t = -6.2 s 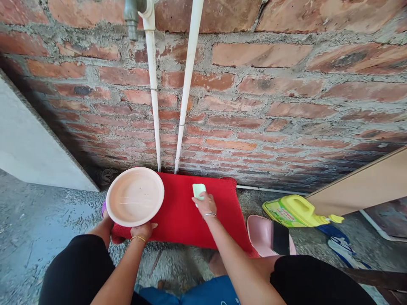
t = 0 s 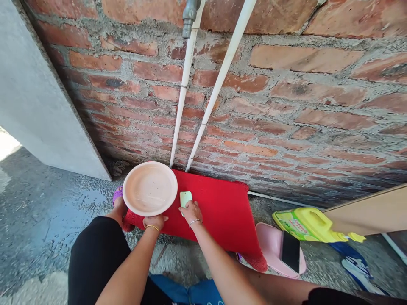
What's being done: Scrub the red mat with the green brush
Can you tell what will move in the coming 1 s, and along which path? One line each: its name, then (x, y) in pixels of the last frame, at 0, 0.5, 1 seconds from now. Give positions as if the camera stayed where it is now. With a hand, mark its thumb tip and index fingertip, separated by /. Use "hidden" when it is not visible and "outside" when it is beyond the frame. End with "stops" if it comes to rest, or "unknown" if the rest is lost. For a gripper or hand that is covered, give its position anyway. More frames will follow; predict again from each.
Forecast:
light green scrub brush: (186, 200) (245, 215) (224, 216)
right hand: (181, 208)/(185, 206) (237, 219)/(241, 222) (218, 223)/(221, 222)

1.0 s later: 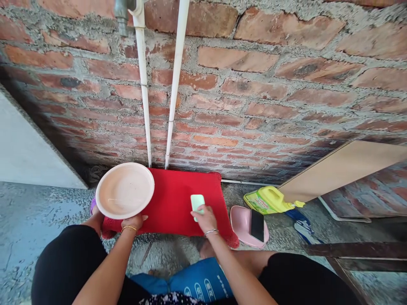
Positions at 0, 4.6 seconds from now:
left hand: (147, 214)/(138, 206) (147, 221)/(137, 223)

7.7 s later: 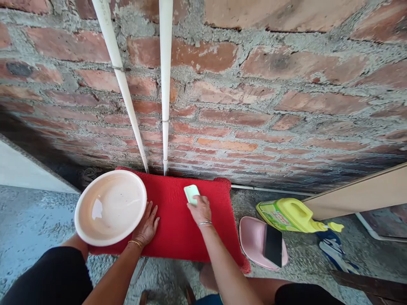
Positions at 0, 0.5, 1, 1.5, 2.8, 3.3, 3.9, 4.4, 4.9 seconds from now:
light green scrub brush: (193, 195) (198, 194) (166, 181) (217, 185) (173, 190) (164, 192) (225, 201) (153, 197) (211, 206)
left hand: (157, 217)/(157, 206) (157, 217)/(157, 206) (157, 217)/(157, 205) (157, 218)/(157, 206) (157, 217)/(156, 206) (157, 217)/(156, 205) (156, 217)/(156, 206) (149, 227)/(150, 216) (145, 229)/(148, 218)
right hand: (190, 203)/(192, 198) (194, 200)/(198, 195) (166, 190)/(166, 183) (212, 190)/(216, 186) (171, 198)/(172, 193) (163, 200)/(166, 194) (218, 206)/(224, 204) (163, 204)/(167, 199) (206, 213)/(212, 209)

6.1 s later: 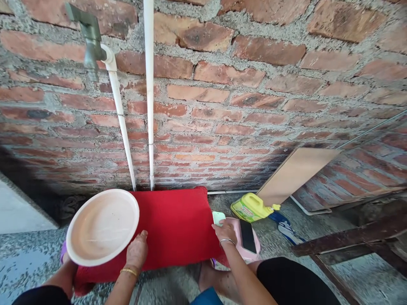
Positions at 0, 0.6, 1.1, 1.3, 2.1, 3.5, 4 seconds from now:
light green scrub brush: (170, 225) (190, 231) (182, 237) (157, 251) (157, 248) (179, 231) (220, 229)
left hand: (142, 238)/(146, 234) (141, 246)/(140, 242) (140, 245)/(140, 246) (138, 245)/(138, 246) (144, 237)/(148, 236) (148, 248)/(148, 245) (143, 238)/(140, 235)

